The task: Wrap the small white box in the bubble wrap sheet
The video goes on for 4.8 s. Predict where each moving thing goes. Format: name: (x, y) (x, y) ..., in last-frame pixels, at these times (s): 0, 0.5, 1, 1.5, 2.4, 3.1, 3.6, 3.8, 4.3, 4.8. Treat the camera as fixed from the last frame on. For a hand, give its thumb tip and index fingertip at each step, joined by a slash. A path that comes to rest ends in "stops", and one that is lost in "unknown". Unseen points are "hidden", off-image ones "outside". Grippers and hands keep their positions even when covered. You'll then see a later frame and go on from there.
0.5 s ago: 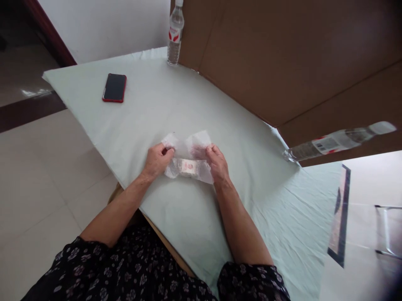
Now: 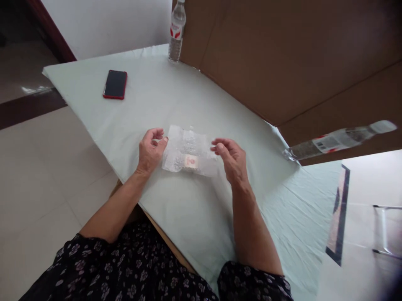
small white box with red logo: (191, 162) (190, 163) (231, 161) (244, 170) (218, 161) (189, 158) (188, 159) (188, 158) (190, 158) (187, 167)
bubble wrap sheet: (190, 152) (190, 164) (191, 159) (191, 159) (191, 159) (191, 159) (191, 159) (191, 159) (193, 146) (190, 151)
left hand: (167, 139)/(165, 134) (177, 174)/(178, 170) (181, 183)/(180, 159) (180, 175)/(181, 153) (173, 184)/(180, 177) (172, 188)/(177, 175) (175, 181)/(179, 178) (176, 177)/(178, 178) (180, 157)/(179, 158) (181, 160)/(181, 160)
right hand: (217, 143)/(215, 141) (202, 185)/(196, 184) (226, 166)/(231, 156) (205, 182)/(203, 174) (214, 168)/(219, 153) (190, 166)/(190, 151) (190, 167)/(190, 151) (190, 166)/(190, 150) (198, 161)/(200, 161) (192, 164)/(196, 166)

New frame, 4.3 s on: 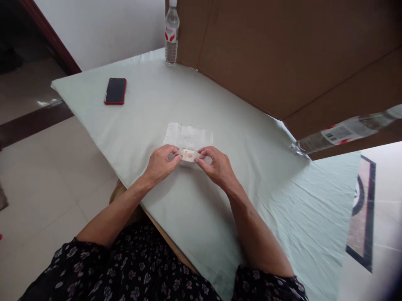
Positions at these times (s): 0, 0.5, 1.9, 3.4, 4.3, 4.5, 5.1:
small white box with red logo: (188, 156) (185, 165) hidden (190, 172) hidden hidden hidden
bubble wrap sheet: (188, 144) (186, 149) (183, 151) (191, 157) (189, 154) (189, 153) (186, 151)
left hand: (178, 156)/(177, 157) (179, 159)/(179, 159) (166, 161)/(163, 157) (184, 171)/(184, 171) (185, 172)/(185, 172) (184, 171)/(187, 172) (185, 172)/(189, 162)
right hand: (196, 159)/(198, 159) (190, 162)/(194, 164) (181, 170)/(176, 166) (197, 171)/(212, 157) (188, 164)/(201, 147) (189, 167)/(200, 147) (193, 172)/(195, 146)

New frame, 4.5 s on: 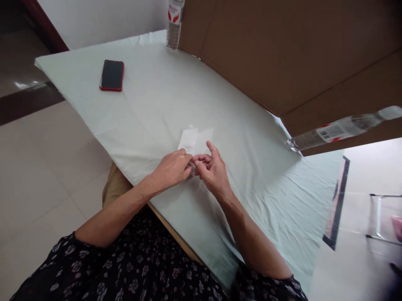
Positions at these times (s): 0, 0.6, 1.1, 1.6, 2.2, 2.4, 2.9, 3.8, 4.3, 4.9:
small white box with red logo: hidden hidden hidden hidden hidden hidden hidden (192, 170) (193, 162) (194, 163)
bubble wrap sheet: (195, 146) (193, 145) (192, 148) (190, 145) (191, 146) (191, 146) (196, 147) (192, 169) (193, 156) (195, 158)
left hand: (189, 165)/(190, 165) (189, 166)/(193, 155) (189, 164)/(188, 166) (189, 164)/(194, 158) (189, 165)/(192, 162) (189, 165)/(193, 162) (188, 166)/(191, 163) (178, 171)/(189, 159) (194, 153)/(191, 152) (194, 159)/(190, 140)
right hand: (194, 161)/(205, 140) (197, 166)/(201, 140) (200, 158)/(200, 151) (195, 153)/(188, 153) (191, 142)/(197, 144) (189, 140)/(196, 143) (193, 146)/(194, 149) (194, 172)/(189, 164) (199, 152)/(195, 151) (200, 152)/(196, 146)

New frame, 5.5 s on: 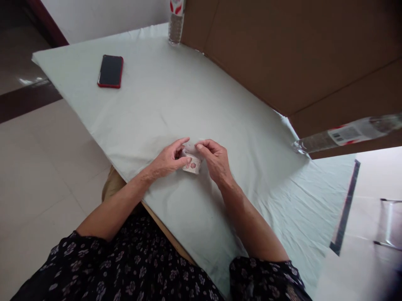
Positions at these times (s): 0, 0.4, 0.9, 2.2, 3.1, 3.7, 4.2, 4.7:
small white box with red logo: (192, 165) (190, 160) (191, 159) (192, 159) (190, 157) (197, 166) (191, 177) (192, 172)
left hand: (191, 159)/(191, 139) (189, 154)/(190, 140) (187, 150)/(190, 141) (185, 155)/(188, 135) (186, 157)/(189, 138) (184, 164)/(192, 137) (186, 163)/(188, 156) (188, 160)/(196, 142)
right hand: (198, 145)/(197, 149) (194, 152)/(191, 153) (194, 167)/(195, 150) (189, 168)/(197, 142) (197, 154)/(195, 158) (211, 136)/(206, 141) (214, 107)/(215, 116) (196, 151)/(204, 149)

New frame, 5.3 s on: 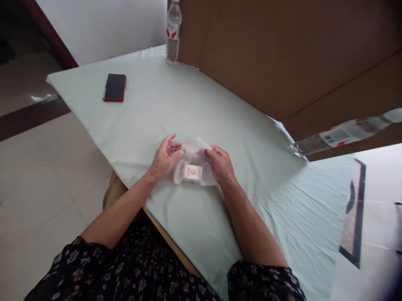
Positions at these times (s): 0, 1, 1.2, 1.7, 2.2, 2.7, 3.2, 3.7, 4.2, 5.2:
small white box with red logo: (192, 173) (197, 170) (199, 167) (195, 162) (197, 165) (200, 163) (250, 173) (250, 174) (247, 172) (190, 163)
bubble wrap sheet: (195, 162) (202, 156) (204, 155) (196, 152) (199, 161) (193, 164) stops
left hand: (184, 151)/(180, 136) (172, 145)/(170, 147) (190, 159)/(182, 153) (170, 144)/(170, 144) (182, 160)/(179, 158) (181, 183)/(183, 162) (178, 181)/(181, 162) (179, 174)/(182, 156) (184, 186)/(187, 169) (181, 184)/(178, 160)
right hand: (205, 148)/(205, 155) (221, 139)/(212, 145) (219, 139)/(211, 146) (226, 139)/(222, 142) (208, 184)/(201, 187) (202, 168)/(203, 155) (235, 175)/(243, 159) (194, 185)/(197, 163) (242, 176)/(250, 164) (191, 171)/(192, 155)

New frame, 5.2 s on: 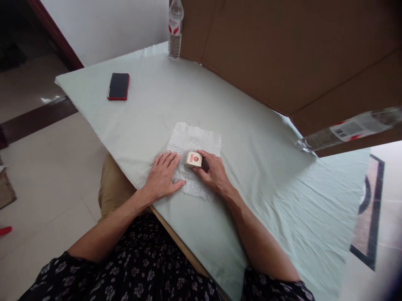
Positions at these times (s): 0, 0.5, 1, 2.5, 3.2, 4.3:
bubble wrap sheet: (194, 159) (194, 159) (196, 149) (195, 147) (193, 148) (202, 151)
left hand: (184, 180)/(181, 157) (168, 188)/(181, 170) (181, 166)/(184, 168) (184, 158)/(185, 157) (171, 158)/(165, 152) (190, 163)/(193, 163)
right hand: (195, 167)/(195, 151) (194, 168)/(194, 151) (203, 183)/(207, 159) (194, 171)/(187, 167) (188, 168)/(184, 163) (212, 169)/(212, 164)

